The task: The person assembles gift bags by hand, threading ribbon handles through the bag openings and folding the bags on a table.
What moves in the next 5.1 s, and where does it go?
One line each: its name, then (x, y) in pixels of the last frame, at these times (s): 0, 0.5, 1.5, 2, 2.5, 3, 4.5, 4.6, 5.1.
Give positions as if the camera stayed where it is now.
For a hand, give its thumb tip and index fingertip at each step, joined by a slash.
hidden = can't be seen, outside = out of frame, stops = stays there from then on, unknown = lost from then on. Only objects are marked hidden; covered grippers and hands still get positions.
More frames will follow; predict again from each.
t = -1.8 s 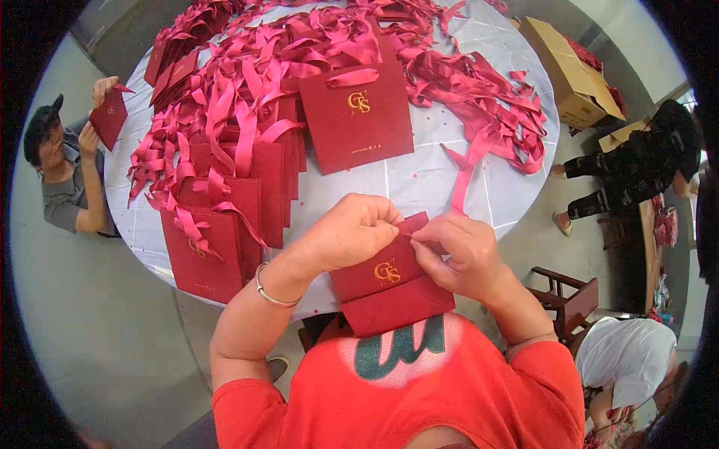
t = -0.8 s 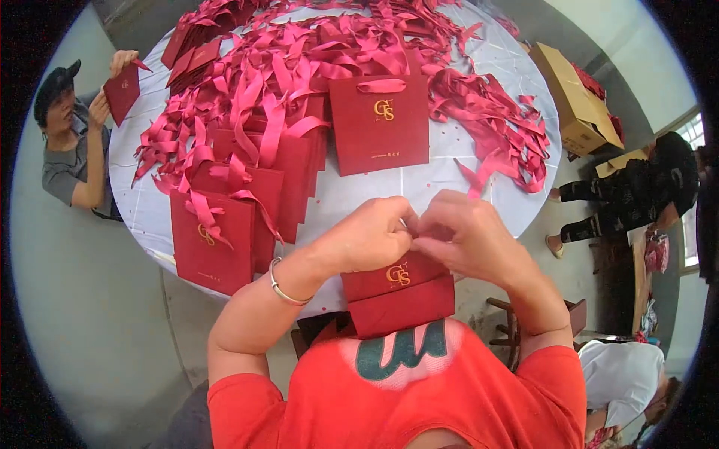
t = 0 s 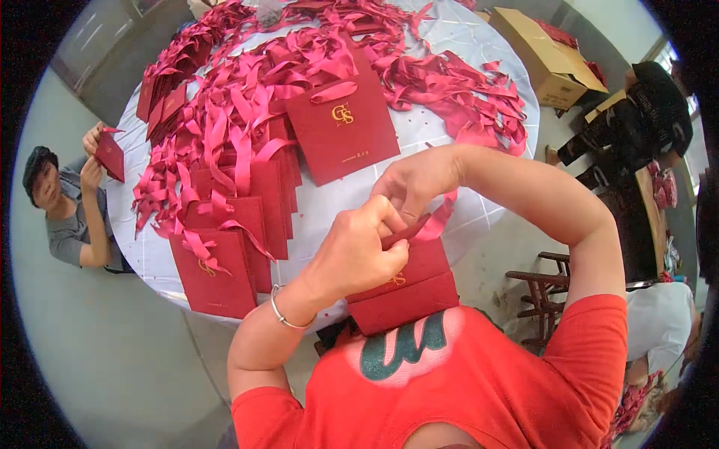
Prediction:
red paper gift bag with gold logo: (402, 281) (404, 279) (397, 280) (395, 278) (395, 280) (403, 274) (413, 266) stops
pink satin ribbon: (438, 219) (440, 222) (447, 231) (444, 214) (428, 248) (434, 237) (409, 193) stops
left hand: (399, 241)/(390, 228) (403, 248)/(396, 235) (392, 234)/(394, 230) (393, 233)/(395, 230) (387, 231)/(393, 224) (366, 235)/(376, 224) (385, 238)/(398, 230) (385, 239)/(399, 232) (390, 243)/(398, 241)
right hand: (405, 234)/(382, 232) (385, 168)/(384, 156) (486, 245)/(481, 225) (505, 235)/(485, 203) (414, 212)/(410, 206) (424, 220)/(424, 213) (414, 225)/(413, 219) stops

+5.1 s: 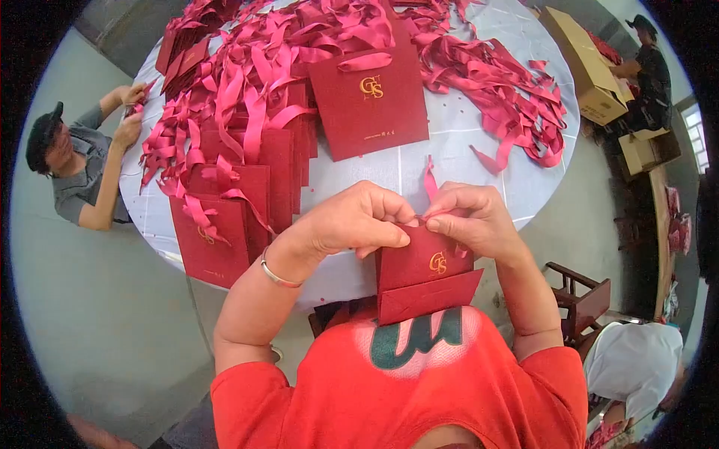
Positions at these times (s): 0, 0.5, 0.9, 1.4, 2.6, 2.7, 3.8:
left hand: (404, 239)/(413, 237) (404, 222)/(407, 221) (397, 222)/(404, 225) (397, 239)/(408, 237) (407, 238)/(404, 237) (406, 239)/(404, 237) (424, 232)/(412, 244)
right hand: (429, 226)/(429, 218) (454, 210)/(448, 195) (435, 225)/(437, 211) (429, 232)/(431, 218) stops

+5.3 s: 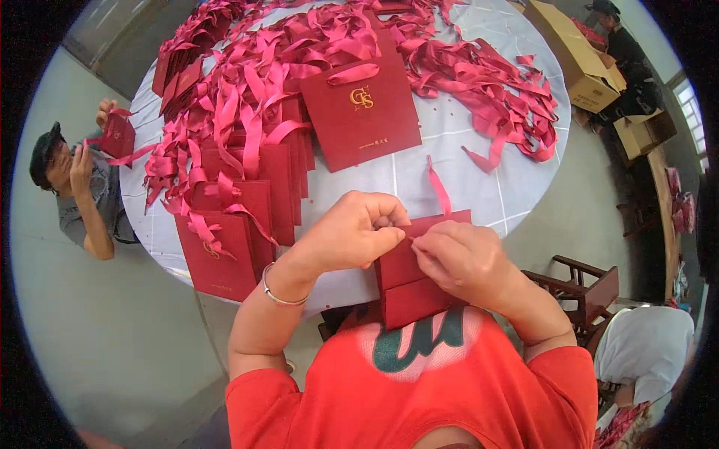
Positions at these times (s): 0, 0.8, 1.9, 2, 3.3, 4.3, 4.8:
left hand: (401, 235)/(403, 233) (393, 227)/(398, 229) (410, 244)/(419, 239) (412, 244)/(419, 239) (404, 247)/(409, 237) (407, 246)/(408, 248) (408, 235)/(405, 235)
right hand: (420, 249)/(427, 245) (414, 239)/(417, 235) (429, 231)/(437, 222) (429, 230)/(437, 221) (436, 227)/(443, 219) (429, 236)/(441, 228) (435, 222)/(443, 215)

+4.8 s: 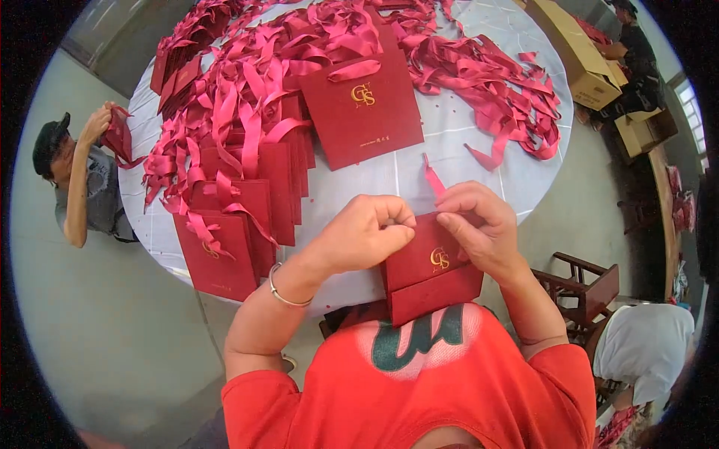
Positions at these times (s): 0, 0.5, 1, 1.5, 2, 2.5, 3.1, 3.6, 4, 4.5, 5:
pink satin ribbon: (436, 184) (439, 192) (438, 192) (437, 188) (456, 251) (445, 267) (431, 254) (453, 220) (447, 261) (446, 263) (446, 245)
left hand: (410, 233)/(407, 234) (402, 229)/(409, 233) (403, 232)/(410, 236) (399, 228)/(410, 233) (408, 247)/(403, 236) (407, 253)/(407, 240) (403, 249)/(423, 229) (398, 242)/(407, 219) (400, 248)/(411, 227) (407, 250)/(413, 231) (409, 249)/(417, 230)
right hand: (437, 221)/(445, 213) (429, 252)/(434, 243) (427, 249)/(427, 243) (413, 239)/(417, 230) (422, 230)/(408, 223) (399, 201)/(401, 182) (467, 256)/(469, 244) (469, 222)/(471, 215) (432, 198)/(437, 205) (412, 210)/(423, 217) (441, 153)/(450, 158)

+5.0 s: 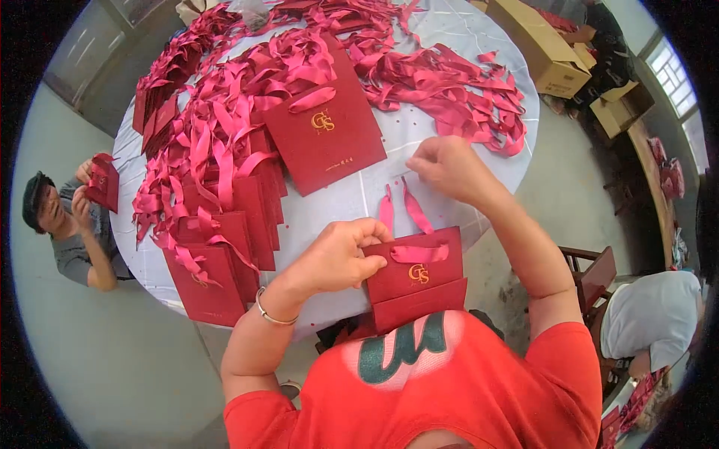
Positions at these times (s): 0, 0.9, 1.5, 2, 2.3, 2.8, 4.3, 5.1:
red paper gift bag with gold logo: (416, 277) (416, 279) (419, 281) (421, 279) (421, 245) (433, 208) (411, 213) (386, 267)
pink satin ribbon: (420, 254) (420, 254) (417, 244) (418, 242) (400, 206) (398, 171) (326, 195) (312, 207)
pink satin ribbon: (466, 132) (466, 132) (466, 132) (466, 132) (466, 132) (466, 132) (495, 136) (462, 159)
left hand: (384, 262)/(390, 243) (384, 260)/(391, 244) (383, 261)/(393, 244) (388, 257)/(399, 242) (378, 229)/(384, 217) (354, 197)/(359, 183) (367, 217)/(362, 202) (361, 230)/(365, 210)
right hand: (405, 166)/(415, 170) (390, 195)/(397, 190) (389, 161)/(398, 148) (434, 155)/(439, 153) (487, 233)/(483, 222) (481, 201)/(480, 184) (438, 156)/(443, 151) (409, 207)/(413, 198)

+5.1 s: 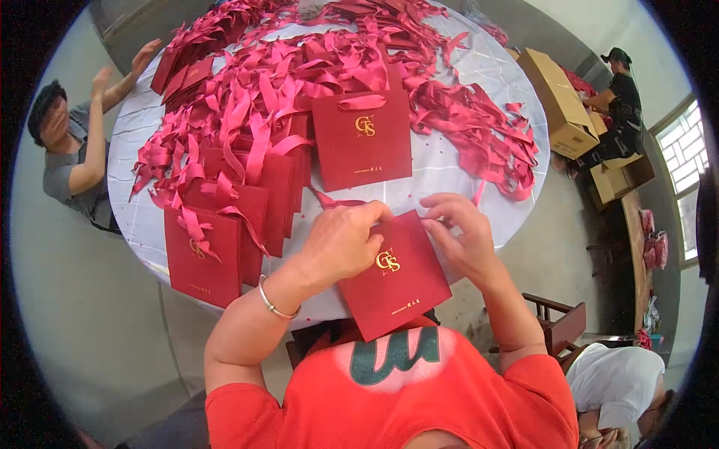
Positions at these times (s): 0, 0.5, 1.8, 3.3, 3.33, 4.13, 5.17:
red paper gift bag with gold logo: (392, 276) (388, 274) (380, 289) stops
pink satin ribbon: (334, 203) (366, 193) (356, 201) (353, 202) (354, 202) (334, 205) (335, 210)
pink satin ribbon: (480, 193) (475, 201) (457, 193) (453, 195) (454, 195) (456, 194) (447, 178)
left hand: (375, 237)/(383, 219) (334, 196)/(337, 189) (381, 244)/(385, 246) (390, 250)/(390, 249) (390, 250)/(389, 249) (386, 238)/(391, 241) (386, 250)/(396, 241)
right hand: (426, 225)/(431, 218) (414, 232)/(420, 224) (406, 246)/(413, 235) (402, 253)/(408, 243) (403, 253)/(409, 243) (412, 256)/(411, 245) (404, 243)/(408, 237)

